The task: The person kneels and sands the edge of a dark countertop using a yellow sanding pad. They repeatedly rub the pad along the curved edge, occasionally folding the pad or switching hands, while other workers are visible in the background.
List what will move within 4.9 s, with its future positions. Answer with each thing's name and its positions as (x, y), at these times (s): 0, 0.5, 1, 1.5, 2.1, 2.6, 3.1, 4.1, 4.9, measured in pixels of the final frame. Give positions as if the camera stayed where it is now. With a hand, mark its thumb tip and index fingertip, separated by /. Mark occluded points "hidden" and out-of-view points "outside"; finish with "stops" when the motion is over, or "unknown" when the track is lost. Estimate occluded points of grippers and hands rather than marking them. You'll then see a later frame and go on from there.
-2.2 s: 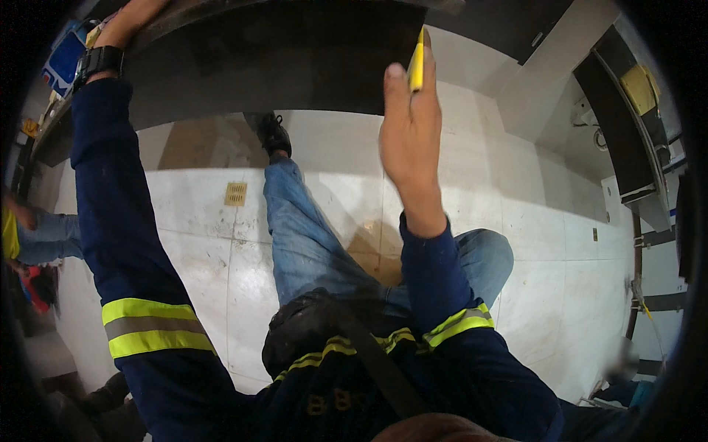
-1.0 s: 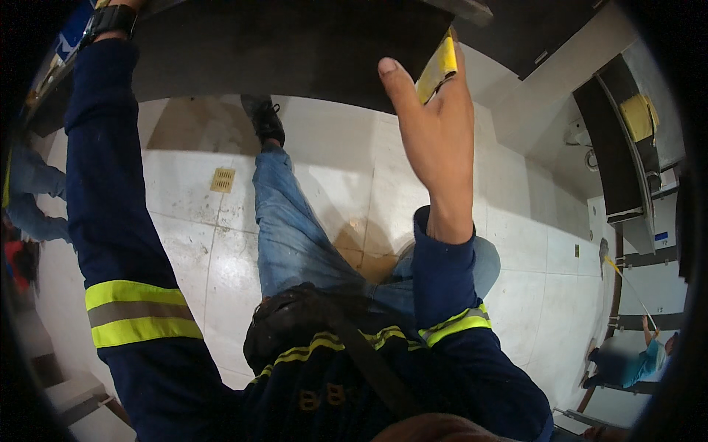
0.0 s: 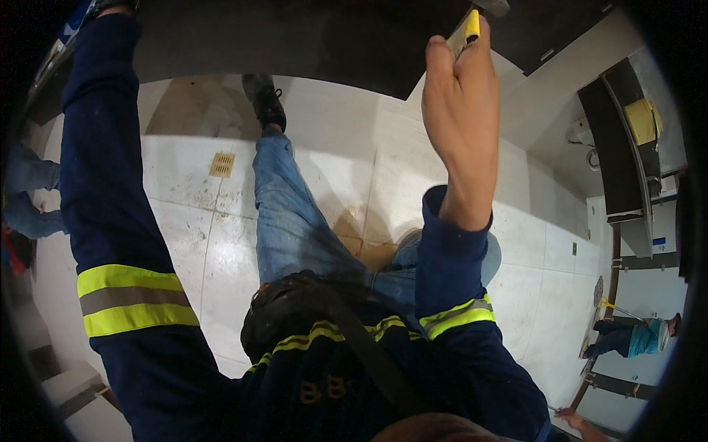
worn folded yellow sandpaper: (466, 31) (464, 27) (426, 67) (421, 7) (424, 35) outside (403, 87) (455, 88) (458, 99)
right hand: (448, 27)/(453, 6) (421, 54)/(453, 21) (413, 71)/(452, 34) (405, 59)/(462, 20) (411, 52)/(450, 24) (408, 43)/(451, 13) (406, 97)/(421, 65) (452, 109)/(459, 81) (469, 98)/(463, 86)

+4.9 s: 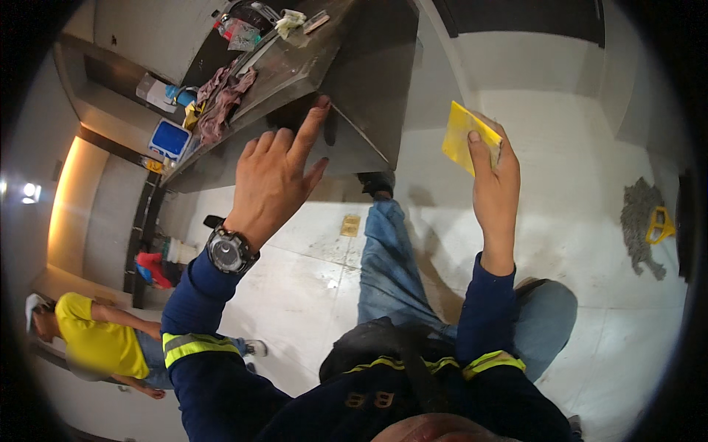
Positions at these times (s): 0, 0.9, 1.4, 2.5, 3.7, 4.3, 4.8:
worn folded yellow sandpaper: (468, 138) (354, 114) (354, 109) (389, 163) (298, 30) (282, 44) (282, 44)
left hand: (316, 163)/(319, 98) (324, 118)/(342, 115) (326, 121)/(343, 115) (356, 141)/(370, 143) (233, 84)/(235, 89) (218, 87)/(218, 85) (171, 128)/(157, 142)
right hand: (473, 134)/(475, 118) (343, 84)/(354, 73) (341, 90)/(358, 83) (366, 126)/(381, 122) (300, 14)/outside outside (257, 14)/outside

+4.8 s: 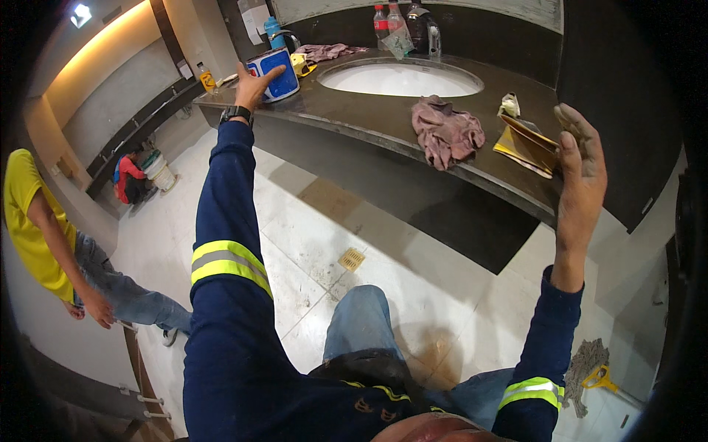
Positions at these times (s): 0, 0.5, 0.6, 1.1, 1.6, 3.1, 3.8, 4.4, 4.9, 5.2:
worn folded yellow sandpaper: (528, 146) (528, 146) (528, 146) (528, 146) (528, 146) (528, 146) (546, 72) (524, 101) stops
blue and white can: (274, 75) (314, 72) stops
yellow sandpaper sheet: hidden (280, 68) (280, 68) (294, 64) (269, 66) (459, 269) (401, 271) (402, 238) (406, 218) (424, 223)
metal scraper blade: (530, 132) (530, 132) (530, 132) (530, 132) (530, 132) (530, 132) (530, 132) (539, 136) (528, 262) (527, 313)
left hand: (282, 64)/(248, 63) (300, 62)/(281, 57) (270, 56)/(265, 57) (293, 73)/(289, 67) (250, 52)/(252, 52) (400, 299)/(409, 247) (355, 298)/(355, 262) (355, 273)/(352, 232) (339, 246)/(361, 215) (352, 251)/(373, 216)
right hand: (563, 132)/(563, 110) (578, 138)/(576, 118) (580, 139)/(578, 120) (577, 142)/(576, 123) (577, 141)/(576, 122) (501, 328)/(496, 311) (547, 77)/(551, 69) (541, 143)/(556, 139) (557, 289)/(555, 247) (548, 318)/(542, 290)

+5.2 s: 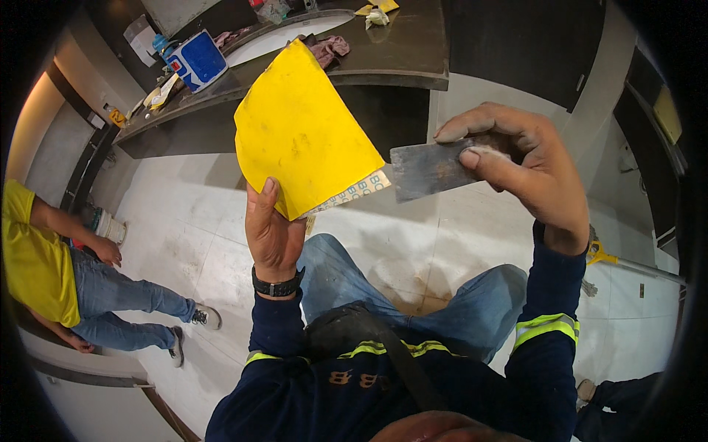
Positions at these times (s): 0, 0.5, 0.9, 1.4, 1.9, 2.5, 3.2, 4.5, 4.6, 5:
yellow sandpaper sheet: (305, 133) (349, 148) (368, 189) (367, 182) (335, 195) (362, 197) (386, 208) (393, 231) (394, 227) (401, 237)
metal scraper blade: (439, 168) (460, 164) (465, 165) (461, 195) (490, 194) (458, 212) (466, 216) (445, 185) (446, 190) (449, 202)
left hand: (259, 187)/(268, 151) (310, 195)/(302, 155) (310, 209)/(319, 174) (393, 236)/(391, 205) (335, 226)/(345, 210) (361, 226)/(365, 207) (407, 245)/(404, 223) (406, 276)/(409, 247) (403, 274)/(405, 243) (409, 287)/(416, 258)
right hand: (466, 164)/(443, 140) (461, 157)/(443, 136) (454, 157)/(441, 155) (467, 180)/(457, 185) (522, 182)/(510, 161) (483, 201)/(474, 179) (480, 185)/(466, 163) (480, 170)/(459, 166) (477, 176)/(456, 171) (458, 181)/(438, 180)

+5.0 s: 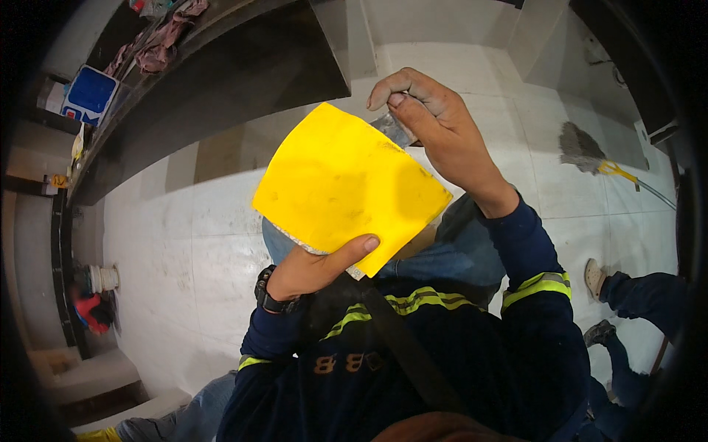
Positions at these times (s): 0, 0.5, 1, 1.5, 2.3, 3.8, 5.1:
yellow sandpaper sheet: (347, 188) (355, 190) (335, 167) (152, 162) hidden hidden hidden
metal scraper blade: (396, 128) (398, 131) (429, 102) (416, 68) outside (668, 160) hidden
left hand: (374, 246)/(375, 206) (380, 248)/(381, 216) (362, 228)/(359, 192) (274, 191)/(259, 163) (285, 181)/(277, 154) unknown
right hand: (395, 101)/(370, 106) (398, 102)/(380, 107) (468, 81)/(445, 73) (461, 72)/(443, 63) outside (645, 191)/(638, 186) unknown

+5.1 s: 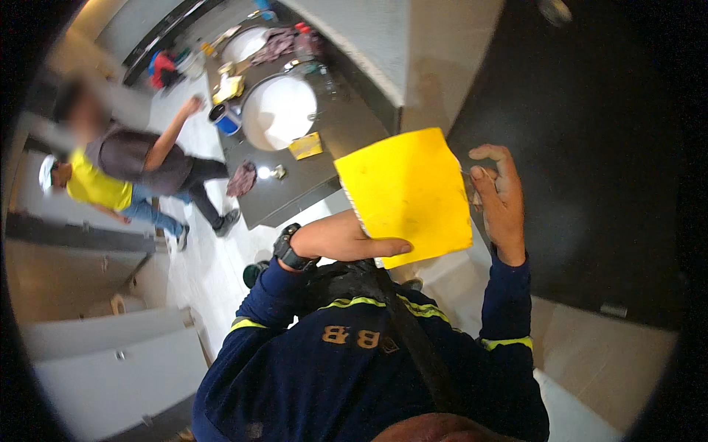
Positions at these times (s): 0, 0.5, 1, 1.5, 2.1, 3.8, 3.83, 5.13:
yellow sandpaper sheet: (405, 197) (337, 184) (249, 219) (289, 182) (254, 211) (321, 132) (321, 132) (333, 135)
yellow sandpaper half sheet: hidden hidden hidden hidden (337, 115) (346, 64) stops
metal scraper blade: (473, 186) (394, 74) (349, 120) (358, 96) (358, 96) hidden hidden hidden
left hand: (405, 253)/(415, 234) (323, 218)/(333, 201) (273, 225)/(258, 223) (321, 193)/(309, 193) (289, 210)/(278, 209) (309, 144)/(305, 142) (309, 144)/(305, 143) (321, 143)/(311, 141)
right hand: (472, 169)/(469, 161) (396, 62)/(396, 59) (349, 125)/(348, 118) (329, 164)/(316, 155) (356, 134)/(353, 136) (314, 127)/(300, 100) (314, 127)/(299, 98) (329, 128)/(326, 121)

